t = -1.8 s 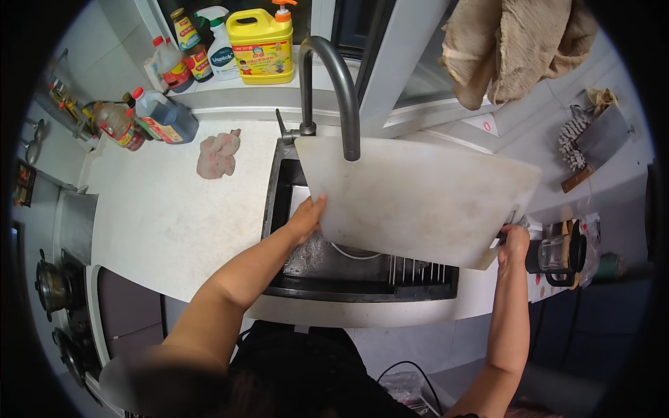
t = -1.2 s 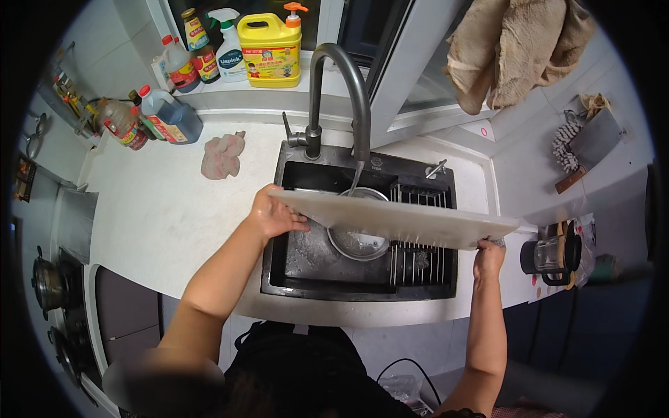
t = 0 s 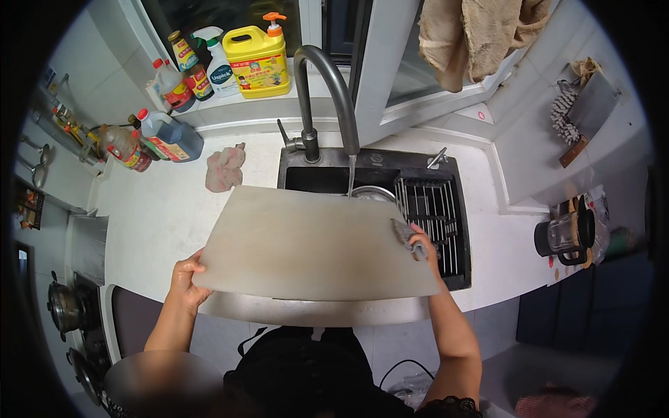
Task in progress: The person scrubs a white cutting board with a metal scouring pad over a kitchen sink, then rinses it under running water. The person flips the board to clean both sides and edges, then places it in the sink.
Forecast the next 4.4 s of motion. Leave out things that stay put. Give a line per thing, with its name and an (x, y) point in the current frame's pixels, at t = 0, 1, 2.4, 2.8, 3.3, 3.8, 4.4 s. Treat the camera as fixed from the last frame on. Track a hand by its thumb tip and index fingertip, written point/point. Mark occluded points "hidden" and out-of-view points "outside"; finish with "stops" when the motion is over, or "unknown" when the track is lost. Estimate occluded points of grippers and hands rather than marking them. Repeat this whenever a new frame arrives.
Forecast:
white cutting board: (314, 245) (293, 240) (282, 233) (282, 231) (277, 225) (275, 229) (266, 228)
gray metal scouring pad: (412, 242) (341, 225) (285, 245) (351, 212) (316, 210) (325, 207) (305, 183)
left hand: (199, 269)/(222, 245) (234, 294)/(241, 261) (221, 299)/(227, 267) (221, 294)/(226, 262) (219, 286)/(223, 252) (217, 289)/(223, 254) (221, 285)/(228, 248)
right hand: (403, 253)/(409, 244) (337, 240)/(337, 224) (281, 262)/(274, 238) (339, 217)/(346, 205) (307, 227)/(308, 211) (317, 217)/(321, 202) (297, 186)/(303, 168)

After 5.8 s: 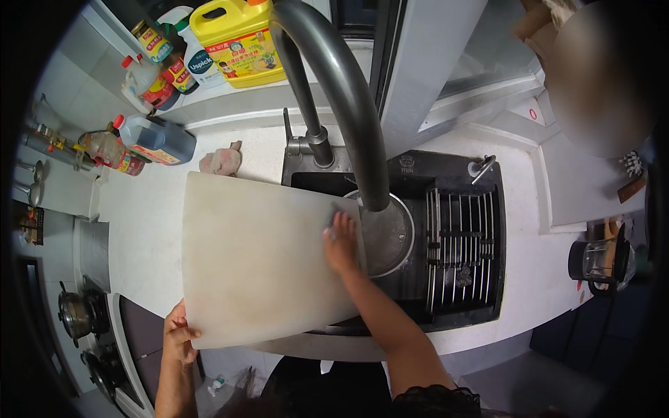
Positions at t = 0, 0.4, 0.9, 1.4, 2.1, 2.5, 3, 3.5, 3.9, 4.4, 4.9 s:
white cutting board: (272, 259) (269, 259) (263, 256) (261, 255) (262, 259) (249, 268) (250, 271) (249, 260) (267, 243) (281, 246) (286, 246)
gray metal scouring pad: (336, 220) (349, 230) (328, 237) (298, 247) (355, 238) (373, 222) (298, 293) (356, 260) (370, 259) hidden hidden
left hand: (198, 340)/(201, 293) (195, 335)/(197, 293) (190, 334)/(190, 291) (191, 330)/(191, 284) (196, 339)/(191, 298) (196, 357)/(186, 323) (200, 359)/(192, 328) (193, 330)/(190, 306) (199, 273)/(184, 279) (312, 285)/(295, 250) (325, 198)/(303, 179)
right hand: (324, 237)/(337, 220) (336, 235)/(352, 224) (384, 224)/(392, 216) (293, 278)/(296, 250) (344, 250)/(352, 234) (369, 240)/(368, 224) (290, 319)/(292, 287) (345, 257)/(357, 257) (359, 253)/(370, 259) (370, 255)/(383, 259) (367, 255)/(382, 256)

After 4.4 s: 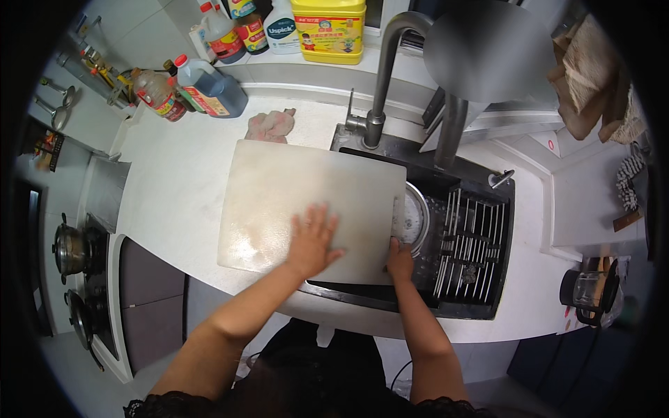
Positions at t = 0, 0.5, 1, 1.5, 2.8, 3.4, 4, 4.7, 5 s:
white cutting board: (314, 212) (318, 213) (329, 217) (365, 228) (395, 236) (392, 279) (353, 260) (316, 230) (346, 219)
gray metal scouring pad: hidden hidden hidden (440, 266) (515, 246) (539, 252) (463, 238) (405, 225) (413, 223)
left hand: (338, 252)/(331, 215) (365, 176)/(348, 156) (390, 188)/(362, 159) (429, 242)/(389, 208) (290, 266)/(286, 245) (227, 347)/(252, 299) (303, 288)/(319, 268) (282, 210)/(292, 190) (328, 194)/(331, 184)
right hand: (392, 238)/(400, 246) (389, 237)/(400, 243) (403, 250)/(406, 251) (439, 261)/(447, 250) (544, 242)/(534, 212) (564, 240)/(556, 209) (426, 235)/(449, 218) (403, 224)/(408, 220) (411, 220)/(413, 220)

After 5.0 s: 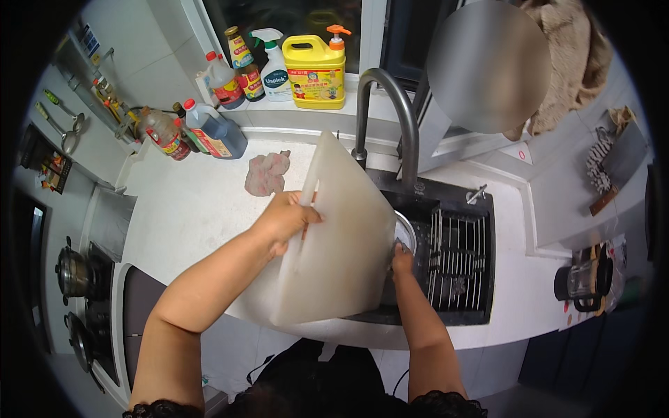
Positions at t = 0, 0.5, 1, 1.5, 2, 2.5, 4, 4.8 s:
white cutting board: (337, 235) (329, 227) (332, 230) (334, 231) (323, 231) (331, 228) (335, 227) (327, 231)
gray metal scouring pad: (401, 247) (387, 242) (327, 214) (389, 236) (353, 219) (371, 215) (378, 242) (332, 235)
left hand: (321, 216)/(323, 208) (316, 207)/(323, 189) (314, 200)/(317, 178) (296, 207)/(301, 185) (292, 203)/(298, 181) (294, 218)/(307, 180) (292, 221)/(302, 179) (288, 211)/(301, 177)
right hand: (399, 244)/(402, 245) (382, 256)/(384, 247) (323, 234)/(327, 205) (381, 239)/(385, 232) (341, 228)/(346, 208) (364, 212)/(369, 202) (374, 240)/(379, 237) (324, 250)/(328, 224)

